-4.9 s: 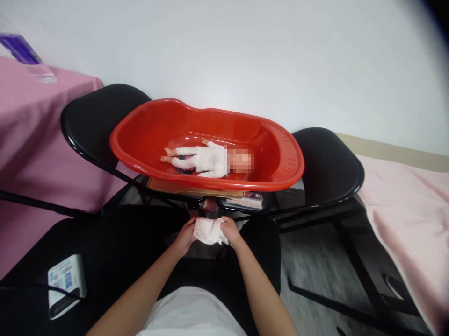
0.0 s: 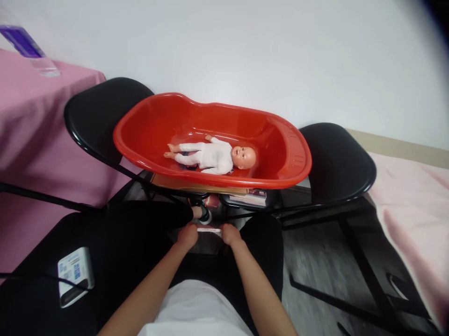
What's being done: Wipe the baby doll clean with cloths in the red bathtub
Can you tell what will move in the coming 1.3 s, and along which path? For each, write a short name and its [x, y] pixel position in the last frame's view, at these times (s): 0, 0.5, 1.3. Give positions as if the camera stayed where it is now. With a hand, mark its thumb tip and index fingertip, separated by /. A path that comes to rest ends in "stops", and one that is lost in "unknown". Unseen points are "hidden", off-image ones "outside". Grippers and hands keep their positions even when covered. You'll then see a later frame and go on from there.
small pale pink washcloth: [209, 230] [214, 219] [210, 220]
right hand: [223, 234]/[218, 233] [230, 208]/[229, 207] [232, 208]/[228, 209]

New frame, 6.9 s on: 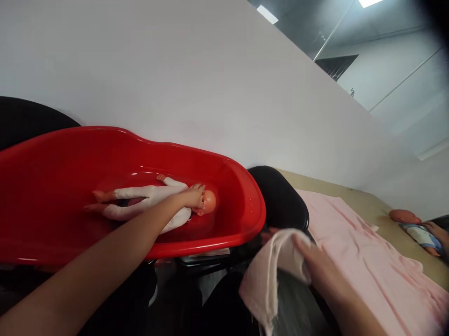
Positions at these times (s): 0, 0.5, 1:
small pale pink washcloth: [270, 266] [211, 169] [203, 183]
right hand: [293, 237]/[275, 235] [218, 160]/[214, 175] [200, 177]/[202, 189]

